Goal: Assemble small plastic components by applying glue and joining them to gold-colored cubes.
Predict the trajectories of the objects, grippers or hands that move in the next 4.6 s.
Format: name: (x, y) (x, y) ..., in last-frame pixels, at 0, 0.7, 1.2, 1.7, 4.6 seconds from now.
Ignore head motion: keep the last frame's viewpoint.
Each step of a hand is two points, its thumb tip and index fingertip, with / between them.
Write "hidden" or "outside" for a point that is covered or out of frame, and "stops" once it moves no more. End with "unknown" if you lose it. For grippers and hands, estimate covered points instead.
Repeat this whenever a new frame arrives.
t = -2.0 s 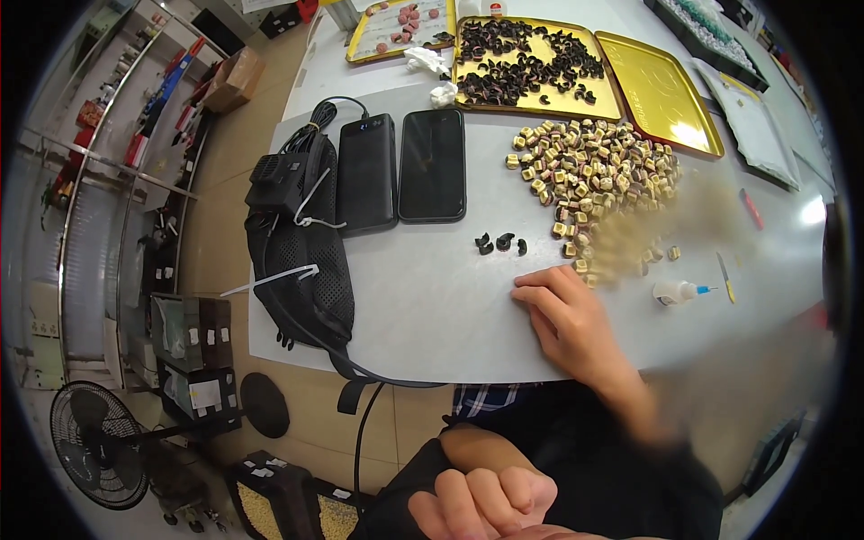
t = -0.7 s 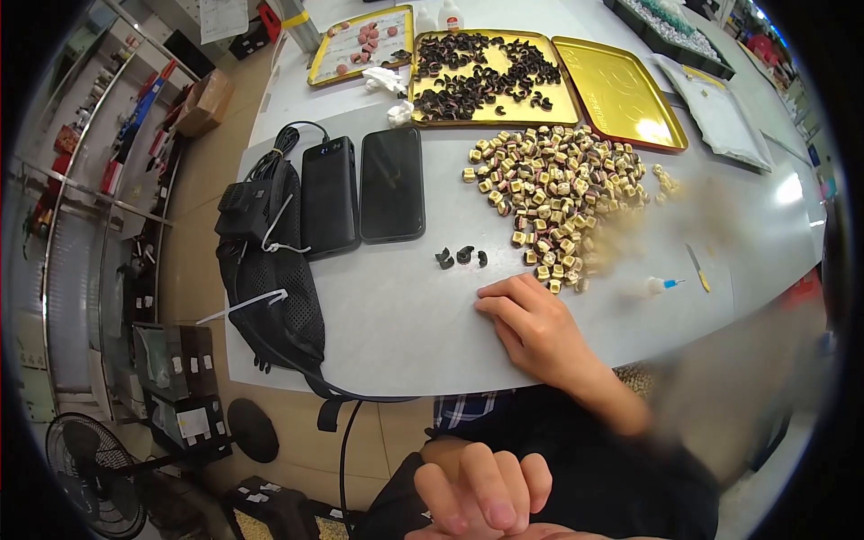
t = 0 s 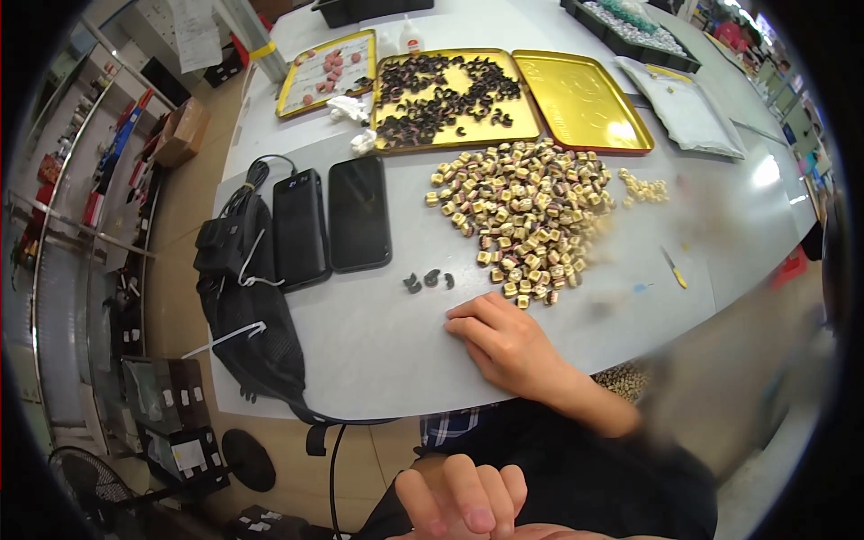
left hand: outside/(432, 528) (385, 539)/(450, 513) outside/(453, 523) outside/(452, 524) outside/(492, 463)

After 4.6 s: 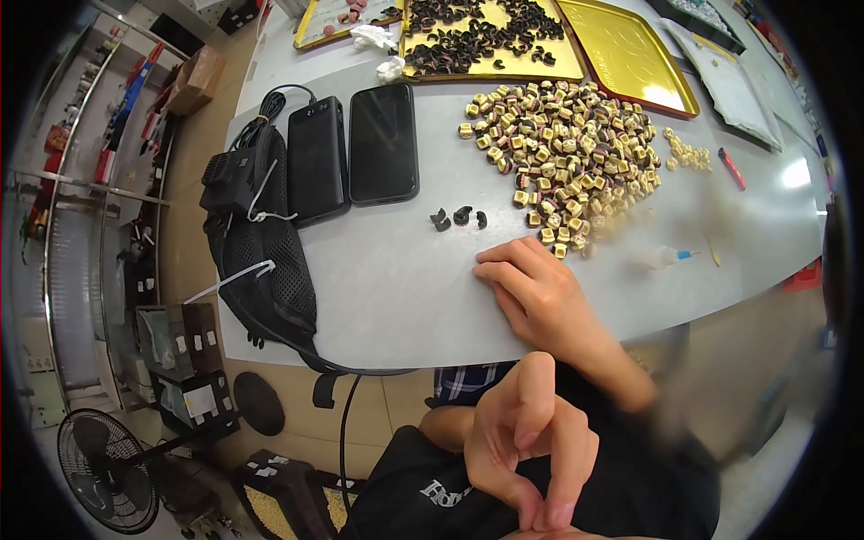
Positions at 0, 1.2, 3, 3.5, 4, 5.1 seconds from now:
left hand: (512, 531)/(525, 437) (511, 529)/(530, 444) (519, 532)/(533, 447) (503, 523)/(518, 465) (511, 530)/(544, 462) outside

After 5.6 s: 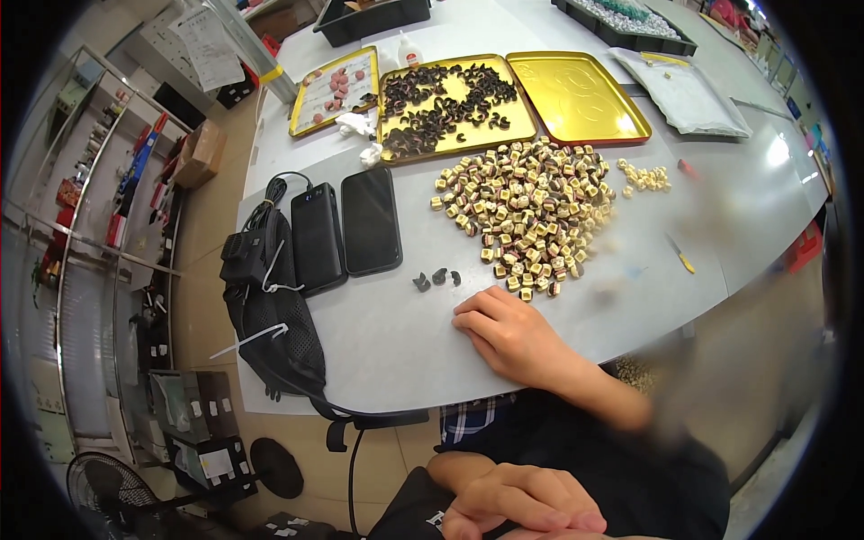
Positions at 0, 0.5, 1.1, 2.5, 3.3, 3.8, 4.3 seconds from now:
left hand: (437, 535)/(535, 533) (460, 528)/(551, 524) (496, 526)/(520, 524) (522, 532)/(535, 520) (527, 529)/(535, 514) (533, 527)/(542, 513) (528, 527)/(536, 516)

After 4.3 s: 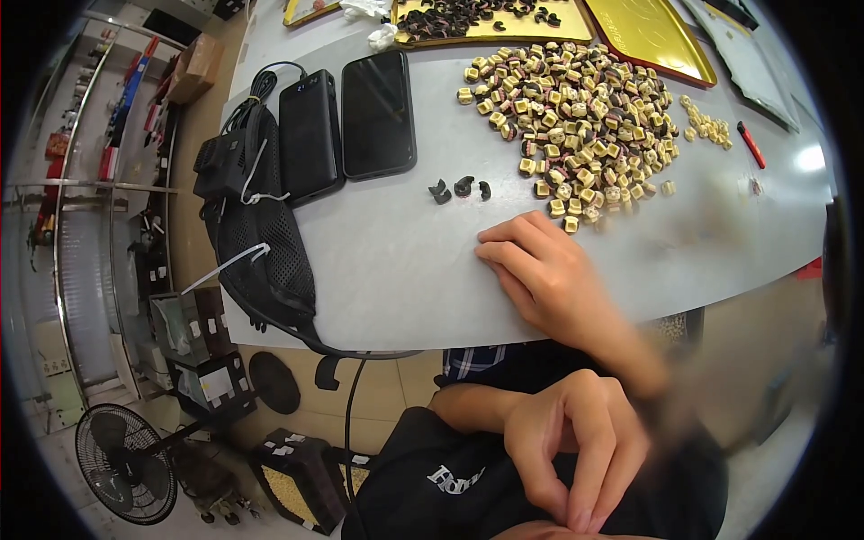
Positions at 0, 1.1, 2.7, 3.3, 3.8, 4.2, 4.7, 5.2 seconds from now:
left hand: (548, 537)/(561, 530) (518, 530)/(508, 530) outside/(497, 532) (537, 531)/(554, 527) outside/(599, 529) outside (581, 530)/(655, 515) (534, 539)/(669, 531)

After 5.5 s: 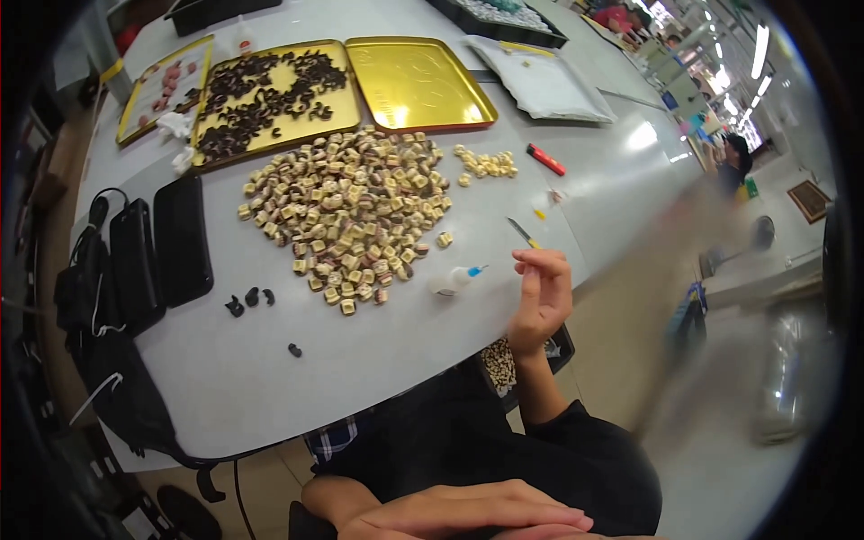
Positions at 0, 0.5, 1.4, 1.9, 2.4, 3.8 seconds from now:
left hand: outside/(569, 520) outside/(483, 525) outside/(507, 508) outside/(479, 530) outside/(512, 481) (352, 517)/(565, 473)

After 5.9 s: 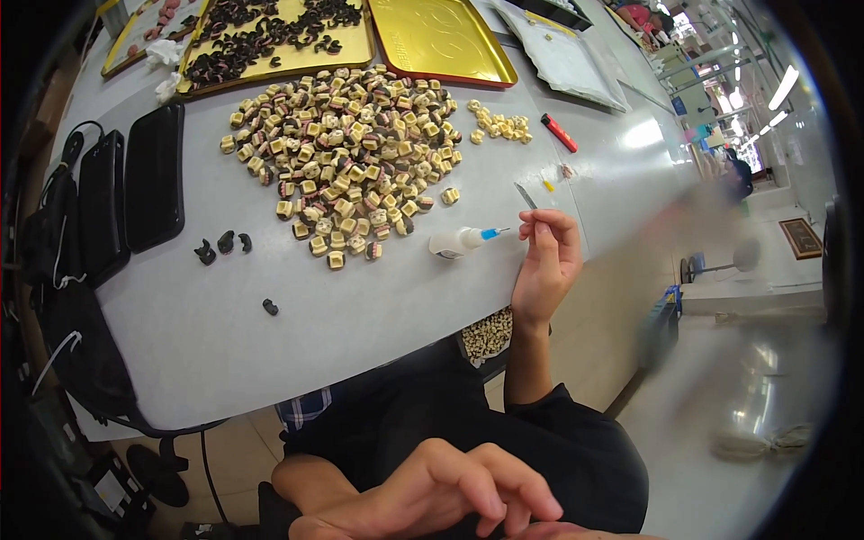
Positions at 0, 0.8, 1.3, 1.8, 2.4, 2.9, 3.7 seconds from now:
left hand: outside/(501, 487) outside/(403, 535) unknown

